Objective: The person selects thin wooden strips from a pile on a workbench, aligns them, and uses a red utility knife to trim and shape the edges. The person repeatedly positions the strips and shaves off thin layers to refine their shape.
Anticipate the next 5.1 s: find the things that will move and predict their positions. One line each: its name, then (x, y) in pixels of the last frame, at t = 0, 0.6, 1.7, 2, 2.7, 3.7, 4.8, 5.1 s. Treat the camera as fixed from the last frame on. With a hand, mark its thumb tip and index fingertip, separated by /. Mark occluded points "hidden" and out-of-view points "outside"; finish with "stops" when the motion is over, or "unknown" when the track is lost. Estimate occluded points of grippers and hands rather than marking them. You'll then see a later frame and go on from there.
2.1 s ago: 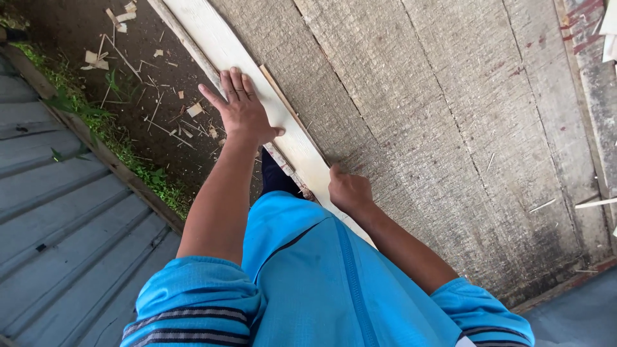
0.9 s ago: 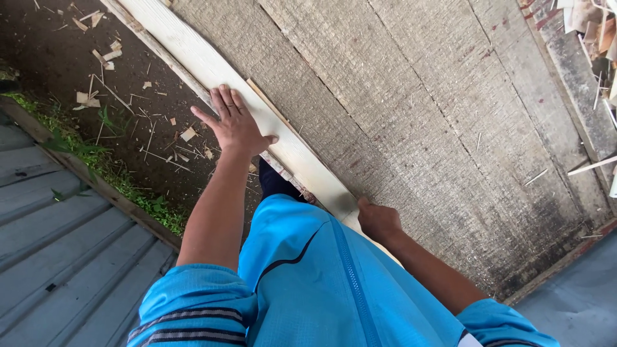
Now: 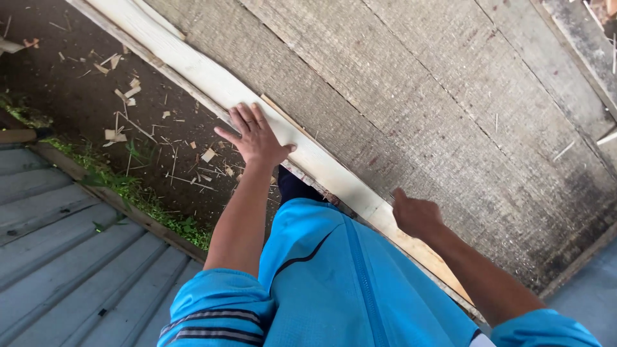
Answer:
left hand: (293, 145)/(253, 103) (292, 145)/(254, 104) (291, 147)/(254, 104) (290, 146)/(254, 104) (294, 145)/(255, 101) (304, 151)/(277, 105) (310, 153)/(280, 104) (310, 152)/(280, 104)
right hand: (394, 205)/(399, 204) (283, 114)/(279, 96) (286, 119)/(279, 91) (296, 134)/(288, 101) (321, 148)/(313, 121) (321, 148)/(320, 145) (348, 169)/(342, 156) (355, 174)/(348, 161)

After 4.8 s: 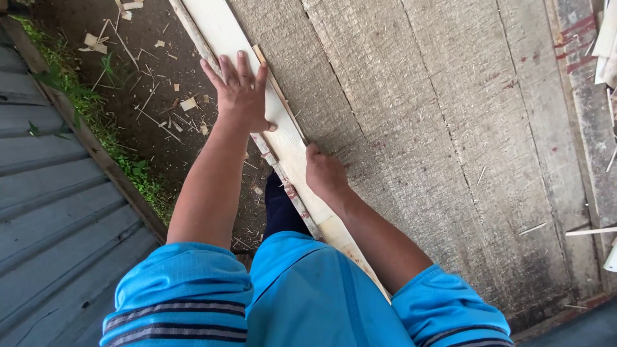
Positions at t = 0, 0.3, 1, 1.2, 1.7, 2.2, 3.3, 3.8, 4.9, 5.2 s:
red utility knife: hidden hidden hidden hidden hidden hidden (359, 224) (329, 194) (337, 196) (344, 172)
long thin wood sliver: (275, 84) (275, 84) (275, 84) (275, 84) (275, 84) (275, 84) (275, 84) (275, 84) (275, 84) (325, 122)
short thin wood sliver: hidden hidden hidden hidden hidden hidden hidden (308, 156) (360, 182) (364, 162)
left hand: (279, 128)/(266, 62) (279, 128)/(266, 63) (275, 128)/(269, 67) (300, 155)/(287, 106) (309, 160)/(288, 110) (310, 161)/(287, 111) (308, 161)/(289, 107) (298, 167)/(291, 109) (256, 80)/(266, 62) (280, 94)/(298, 64)
right hand: (316, 164)/(314, 148) (321, 172)/(318, 156) (327, 188)/(328, 170) (325, 186)/(327, 179) (332, 200)/(334, 196) (343, 221)/(344, 216) (352, 234)/(361, 237) (324, 196)/(333, 197) (350, 180)/(352, 183) (360, 167)/(361, 162)

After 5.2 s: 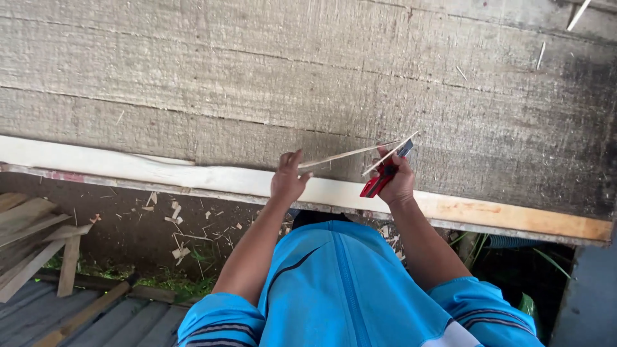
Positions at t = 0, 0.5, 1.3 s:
red utility knife: (387, 171) (349, 154) outside
long thin wood sliver: (343, 154) (361, 108) hidden
short thin wood sliver: (390, 153) (387, 110) hidden
left hand: (310, 173)/(301, 150) (317, 156)/(318, 159) (286, 122)/(284, 113)
right hand: (391, 158)/(389, 155) (338, 140)/(340, 140) outside

